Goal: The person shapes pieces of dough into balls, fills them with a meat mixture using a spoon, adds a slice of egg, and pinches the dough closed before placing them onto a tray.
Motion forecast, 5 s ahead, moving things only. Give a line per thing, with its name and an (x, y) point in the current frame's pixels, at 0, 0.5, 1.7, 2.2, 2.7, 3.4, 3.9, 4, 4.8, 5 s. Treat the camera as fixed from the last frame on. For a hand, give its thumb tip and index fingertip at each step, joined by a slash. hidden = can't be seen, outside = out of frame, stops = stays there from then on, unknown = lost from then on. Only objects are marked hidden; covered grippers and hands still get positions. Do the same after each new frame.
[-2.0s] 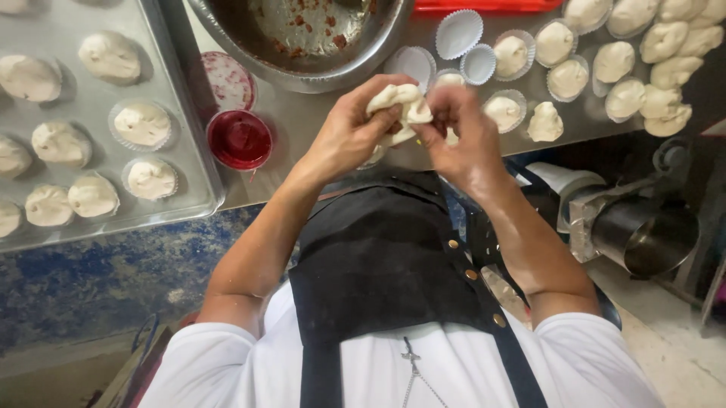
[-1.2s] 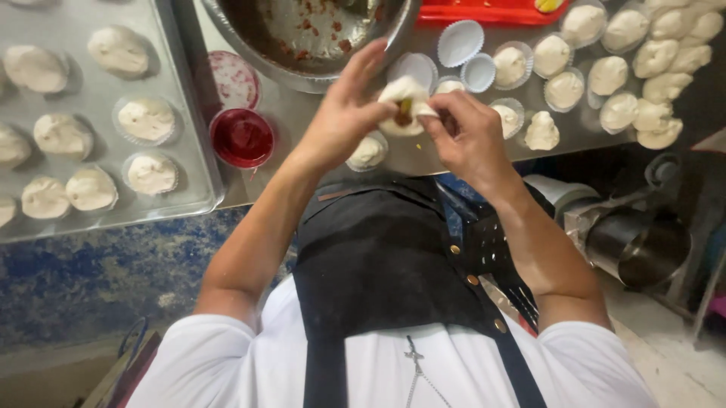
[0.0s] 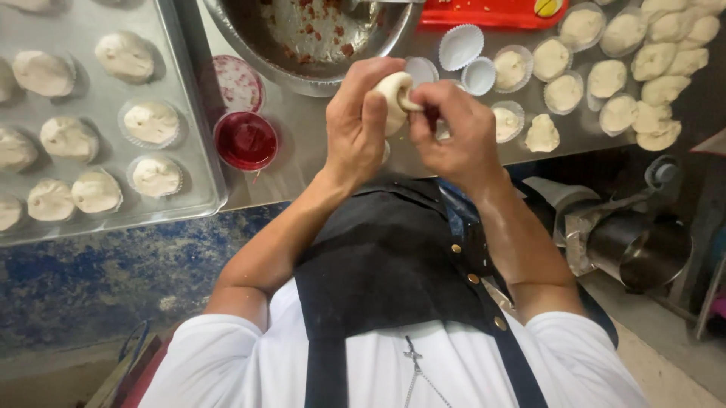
filled dough bun: (394, 100) (398, 110) (405, 153) (412, 85) (401, 106) (592, 118) stops
piece of dough: (542, 134) (542, 134) (542, 134) (542, 134) (542, 134) (542, 134) (451, 162) (446, 151) (374, 150) (381, 139)
white paper liner: (421, 71) (421, 71) (421, 71) (421, 71) (408, 99) (592, 121) stops
left hand: (369, 98)/(397, 70) (366, 63)/(410, 73) (388, 130)/(400, 127) (395, 122)/(408, 136) (362, 93)/(390, 88) (378, 90)/(396, 87) (442, 81)/(489, 81) (430, 70)/(487, 63) (356, 75)/(404, 62) (388, 137)/(394, 134)
right hand: (410, 113)/(415, 98) (420, 115)/(425, 100) (402, 168)/(413, 127) (409, 100)/(417, 73) (395, 133)/(411, 95) (526, 134)/(545, 124) (467, 156)/(474, 133) (476, 136)/(501, 104) (404, 138)/(412, 126) (401, 120)/(404, 107)

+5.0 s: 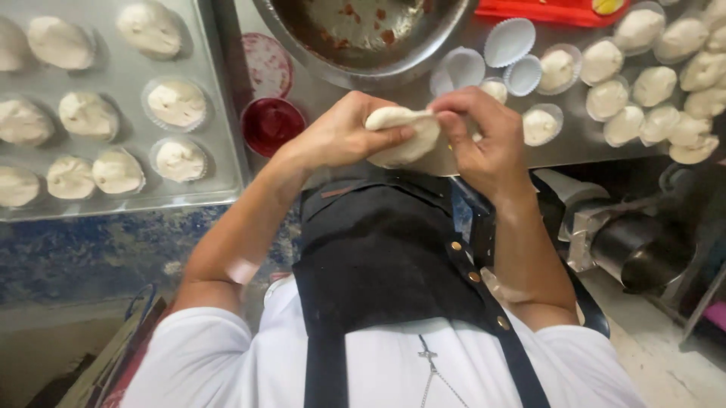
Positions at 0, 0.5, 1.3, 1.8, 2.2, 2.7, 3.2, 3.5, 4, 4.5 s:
piece of dough: (403, 134) (383, 133) (387, 87) (384, 68) (353, 16) (346, 31) (351, 37) (351, 31) (328, 38) (419, 39)
metal spoon: hidden outside (401, 24) (416, 33) (408, 10) (377, 14) outside (399, 16) (379, 11) (416, 3)
left hand: (411, 135)/(417, 128) (381, 125)/(389, 119) (387, 88)/(393, 81) (356, 47)/(383, 39) (337, 1)/outside (337, 22)/(344, 0) (341, 27)/(348, 3) (334, 22)/outside (329, 30)/(330, 10) (396, 42)/(407, 13)
right hand: (428, 118)/(434, 104) outside (420, 38)/(402, 26) (449, 52)/(432, 30) (439, 74)/(431, 34) (416, 68)/(408, 26) (426, 55)/(422, 17) (416, 71)/(411, 32) (410, 66)/(402, 32) outside

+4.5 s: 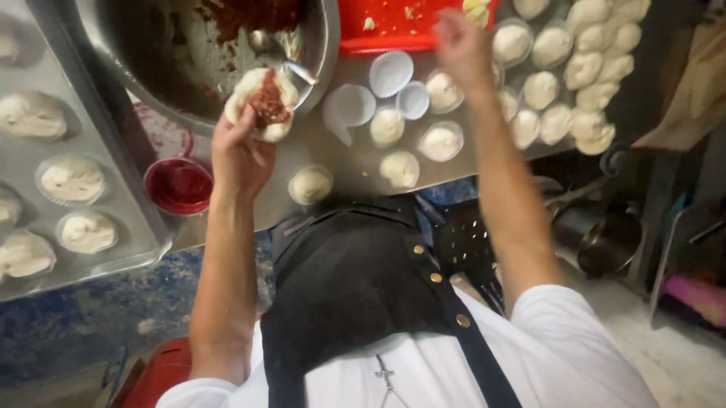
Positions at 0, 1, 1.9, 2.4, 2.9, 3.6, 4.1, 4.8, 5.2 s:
piece of dough: (263, 103) (315, 96) (285, 159) (256, 137) (279, 134) (301, 159) (306, 163) (306, 156) (300, 144)
boiled egg slice: hidden (360, 78) (294, 152) (253, 141) (275, 142) (294, 158) hidden hidden hidden
left hand: (248, 107)/(256, 77) (301, 100)/(310, 69) (282, 150)/(297, 123) (251, 148)/(248, 107) (284, 151)/(262, 111) (301, 167)/(295, 128) (309, 166)/(314, 132) (295, 163)/(280, 95) (299, 146)/(296, 107)
right hand: (438, 25)/(438, 11) (372, 71)/(365, 52) (320, 170)/(307, 158) (301, 148)/(301, 137) (313, 153)/(319, 139) (322, 165)/(327, 132) (319, 167)/(316, 148) (319, 159)/(325, 142) (306, 161)/(305, 148)

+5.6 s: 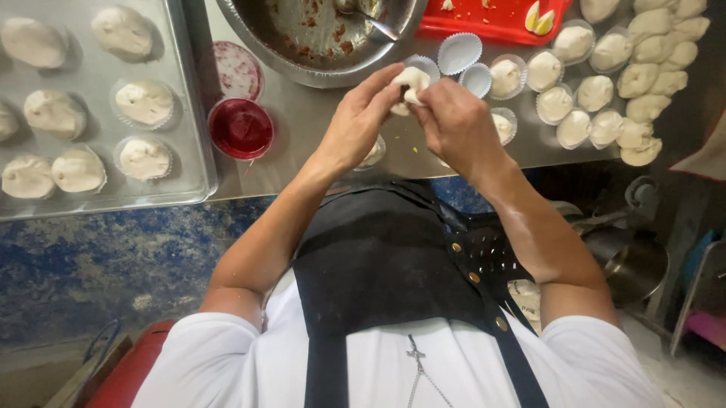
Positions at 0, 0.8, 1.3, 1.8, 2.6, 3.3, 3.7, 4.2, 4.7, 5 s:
piece of dough: (411, 88) (391, 89) (392, 108) (402, 93) (392, 118) (446, 102) (413, 76) (436, 91) (544, 113) (526, 111)
white paper liner: (422, 67) (422, 67) (422, 67) (422, 67) (422, 67) (422, 67) (422, 67) (437, 82) (557, 114) (533, 113)
left hand: (393, 91)/(401, 64) (363, 89)/(390, 57) (375, 74)/(415, 53) (370, 79)/(409, 51) (368, 57)/(423, 94) (390, 113)/(411, 124) (381, 97)/(391, 108) (385, 54)/(418, 61) (442, 81)/(433, 63) (590, 223)/(584, 182)
right hand: (411, 105)/(420, 92) (407, 96)/(413, 77) (412, 110)/(418, 92) (418, 99)/(429, 85) (391, 130)/(393, 98) (430, 110)/(445, 86) (408, 87)/(406, 61) (421, 104)/(437, 73) (507, 115)/(553, 101) (511, 123)/(530, 110)

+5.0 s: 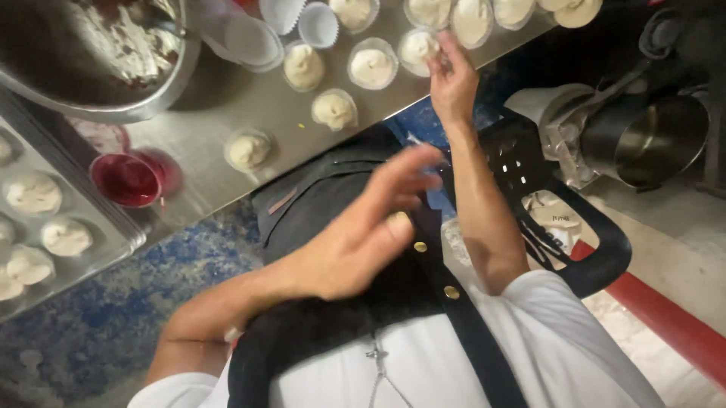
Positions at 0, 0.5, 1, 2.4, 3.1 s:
piece of dough: (419, 50) (404, 78) (404, 78) hidden hidden
white paper liner: (417, 53) (405, 81) (405, 81) hidden hidden
left hand: (398, 218)/(412, 156) (408, 230)/(417, 174) (250, 308)/(280, 253) (73, 264)/(74, 249) (67, 241)/(49, 221)
right hand: (422, 64)/(436, 41) (427, 58)/(423, 45) (227, 199)/(220, 193) (124, 208)/(118, 204) (119, 211)/(117, 211)

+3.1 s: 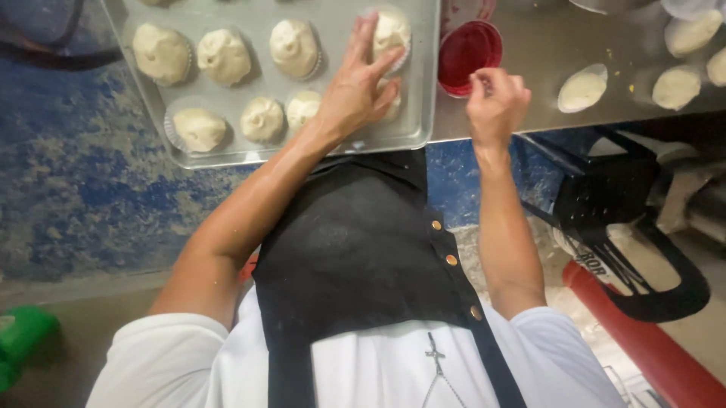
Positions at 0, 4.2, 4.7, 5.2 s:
red-tipped toothpick: (464, 86) outside hidden hidden
metal baking tray of buns: (267, 40) (294, 18) outside (300, 4)
left hand: (396, 82)/(404, 49) outside outside (118, 13)/(133, 11)
right hand: (469, 73)/(472, 71) outside unknown

